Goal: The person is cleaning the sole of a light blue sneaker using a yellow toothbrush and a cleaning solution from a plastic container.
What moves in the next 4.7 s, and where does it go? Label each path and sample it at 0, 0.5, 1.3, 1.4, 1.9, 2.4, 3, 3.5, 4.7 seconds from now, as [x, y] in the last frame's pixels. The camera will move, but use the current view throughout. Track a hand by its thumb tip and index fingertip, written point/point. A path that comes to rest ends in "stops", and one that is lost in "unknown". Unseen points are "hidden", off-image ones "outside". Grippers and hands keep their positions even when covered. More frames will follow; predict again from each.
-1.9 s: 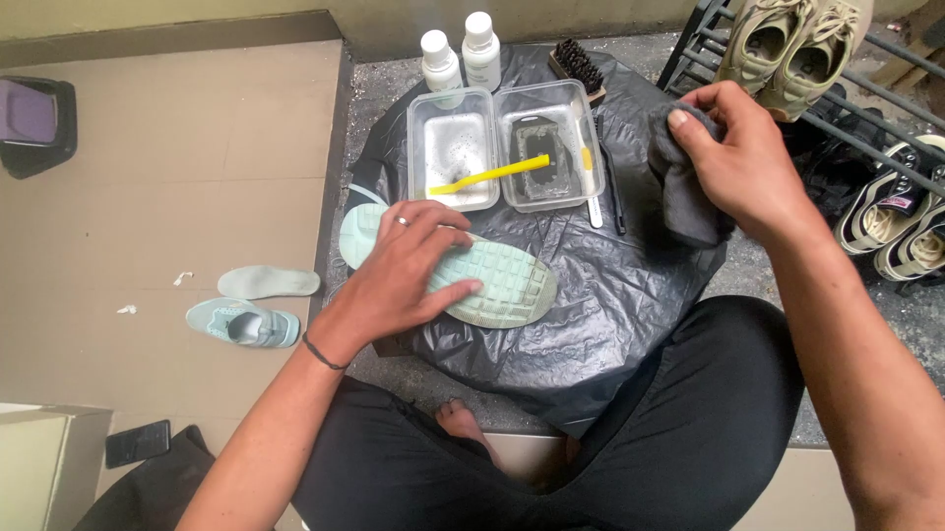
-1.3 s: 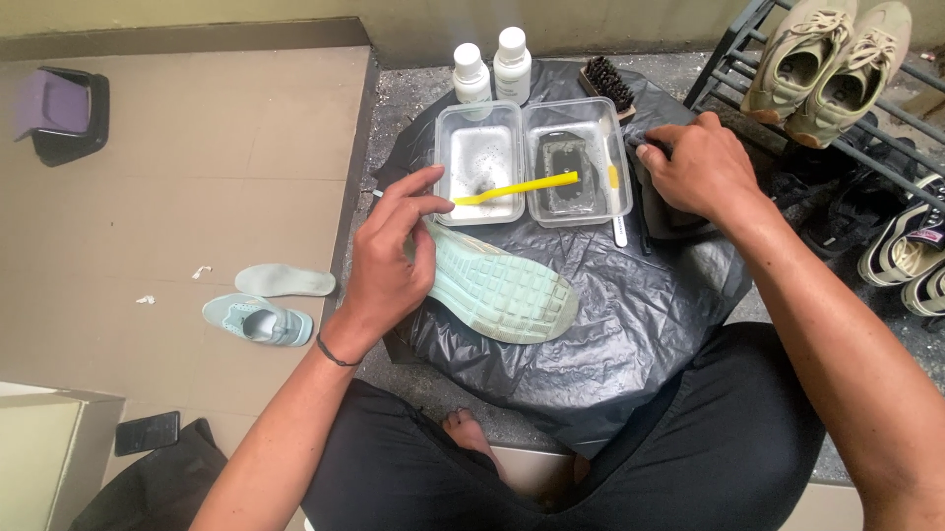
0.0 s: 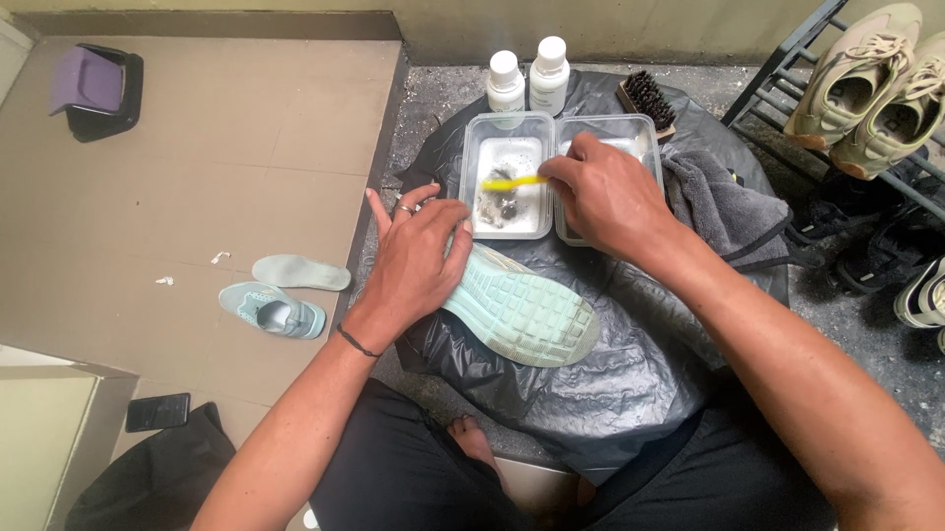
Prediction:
yellow toothbrush: [532, 180] [524, 191] [526, 194] [533, 187] [532, 208] [565, 174] [646, 160] [624, 181] [643, 191]
left hand: [467, 229]/[467, 220] [469, 230]/[468, 221] [471, 230]/[469, 223] [471, 232]/[467, 222] [470, 233]/[468, 225] [472, 234]/[467, 226] [474, 236]/[470, 230] [482, 236]/[475, 230] [535, 401]/[558, 279]
right hand: [557, 179]/[550, 183] [553, 188]/[548, 189] [555, 191]/[548, 191] [560, 184]/[550, 189] [555, 202]/[549, 200] [592, 176]/[591, 169] [681, 158]/[666, 155] [648, 180]/[638, 178] [665, 184]/[661, 181]

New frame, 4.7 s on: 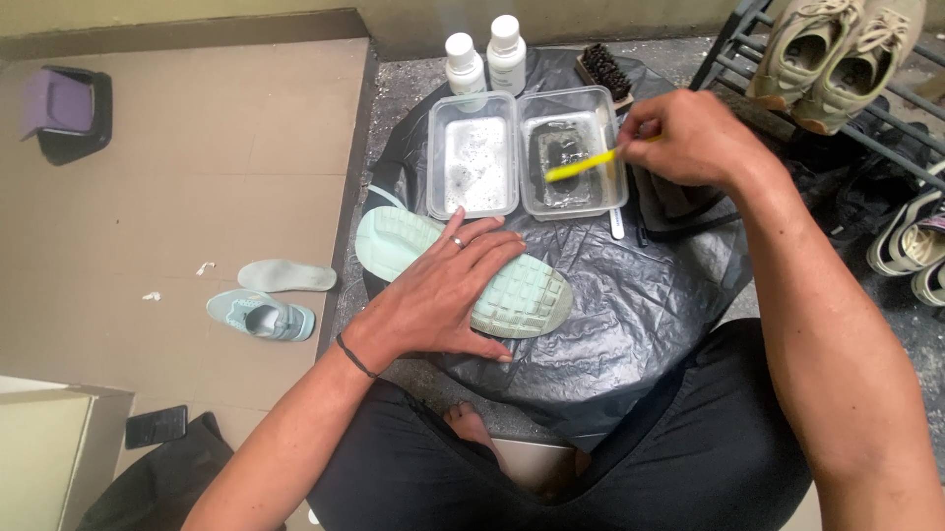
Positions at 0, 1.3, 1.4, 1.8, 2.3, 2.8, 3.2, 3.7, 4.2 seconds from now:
yellow toothbrush: [601, 158] [596, 181] [614, 169] [597, 194] [610, 182] [637, 203] [582, 275] [575, 301] [577, 295]
left hand: [511, 368]/[524, 248] [514, 382]/[508, 247] [511, 391]/[504, 254] [504, 381]/[511, 256] [479, 369]/[526, 258] [489, 352]/[521, 250] [490, 343]/[525, 249] stops
right hand: [624, 151]/[620, 149] [613, 185]/[617, 179] [630, 173]/[640, 169] [618, 195]/[620, 191] [627, 189]/[629, 182] [625, 199]/[659, 202] [570, 271]/[610, 270] [543, 312]/[592, 303] [543, 311]/[590, 300]

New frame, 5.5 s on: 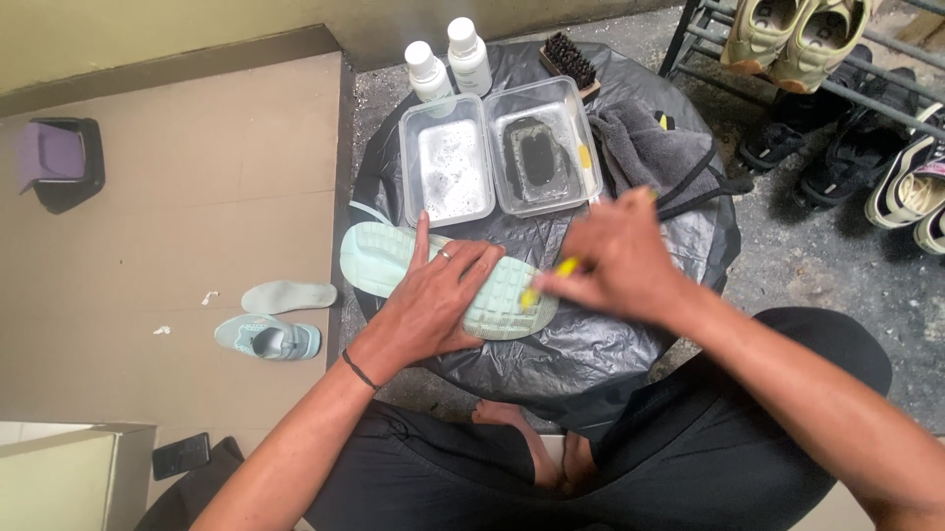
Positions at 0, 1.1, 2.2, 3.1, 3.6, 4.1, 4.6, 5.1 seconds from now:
yellow toothbrush: [565, 268] [562, 281] [563, 293] [564, 271] [555, 288] [553, 288] [563, 270] [574, 254]
right hand: [530, 282]/[577, 274] [526, 299]/[574, 288] [533, 310]/[576, 294] [534, 281]/[576, 273] [520, 301]/[564, 293] [521, 301]/[564, 295] [533, 282]/[577, 278] [543, 262]/[587, 258]

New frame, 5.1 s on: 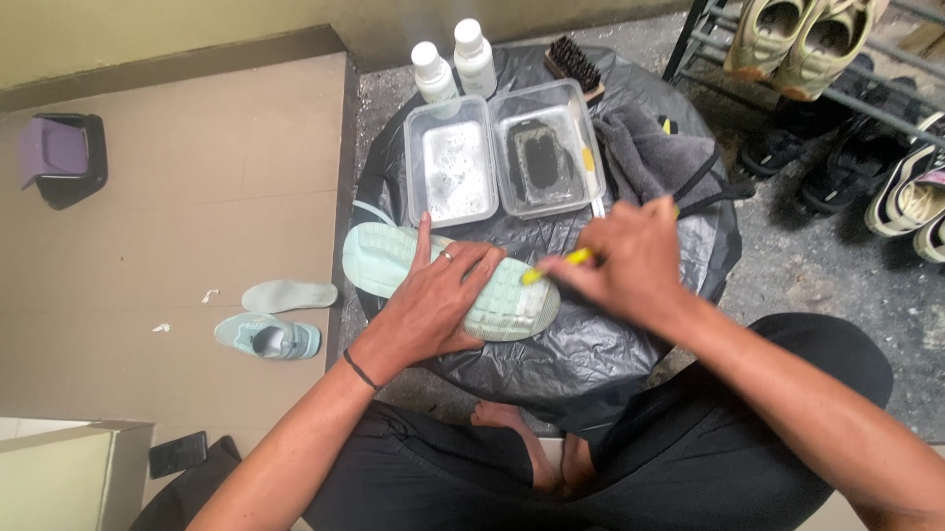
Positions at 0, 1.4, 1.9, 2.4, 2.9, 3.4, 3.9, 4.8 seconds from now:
yellow toothbrush: [576, 257] [576, 278] [587, 265] [585, 268] [572, 292] [566, 296] [575, 264] [554, 295]
right hand: [544, 265]/[589, 261] [543, 288]/[588, 286] [555, 275]/[598, 272] [555, 281]/[597, 270] [540, 306]/[582, 296] [532, 308]/[578, 299] [546, 272]/[591, 270] [520, 306]/[566, 301]

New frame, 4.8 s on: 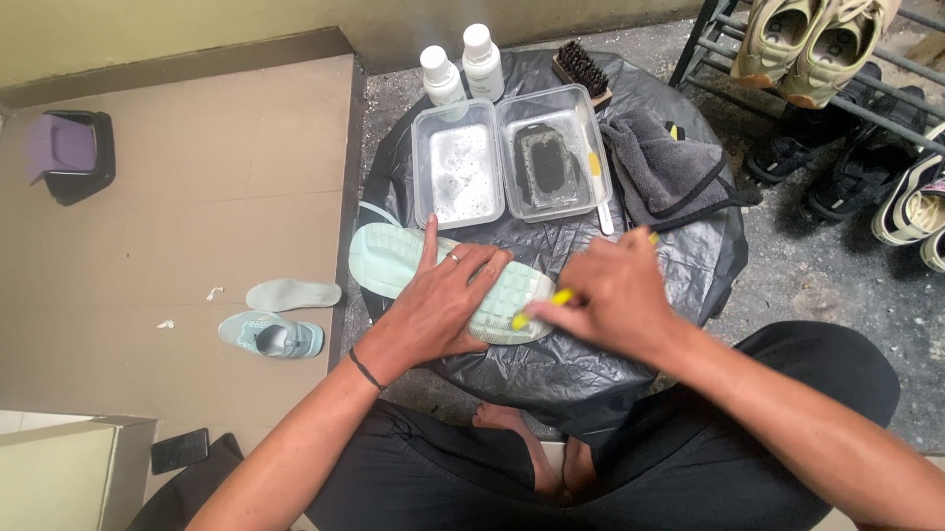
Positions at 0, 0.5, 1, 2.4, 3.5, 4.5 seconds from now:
yellow toothbrush: [561, 298] [579, 266] [590, 256] [592, 268] [566, 321] [584, 276]
right hand: [526, 308]/[573, 304] [546, 273]/[593, 272] [555, 263]/[604, 261] [559, 279]/[604, 270] [534, 348]/[577, 320] [555, 299]/[595, 278]

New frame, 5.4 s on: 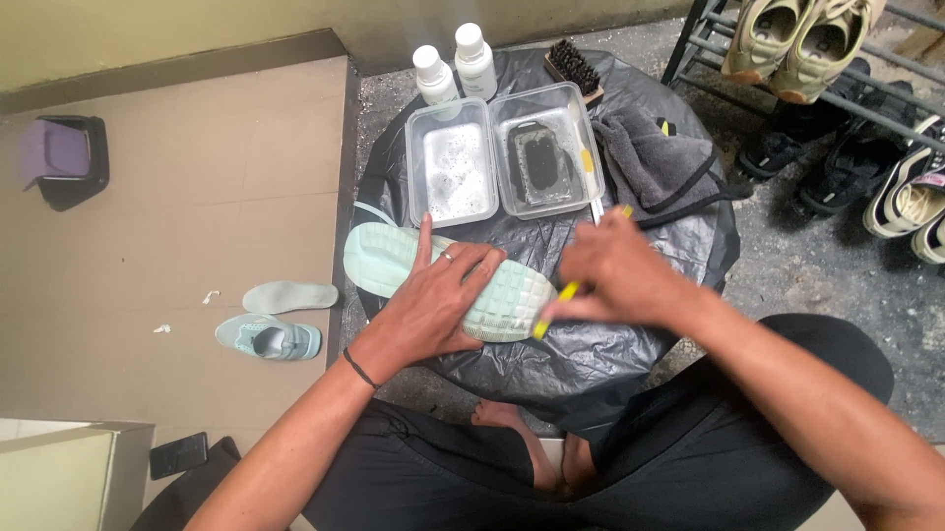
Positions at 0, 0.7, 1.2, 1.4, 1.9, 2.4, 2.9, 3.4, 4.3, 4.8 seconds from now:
yellow toothbrush: [567, 294] [588, 264] [571, 307] [581, 276] [583, 263] [558, 312] [584, 260] [575, 263] [558, 260] [546, 299]
right hand: [536, 318]/[576, 299] [558, 282]/[601, 266] [540, 330]/[580, 308] [549, 297]/[593, 278] [554, 284]/[599, 265] [531, 336]/[574, 311] [554, 279]/[598, 265] [543, 281]/[587, 267] [529, 272]/[574, 263] [513, 313]/[560, 301]

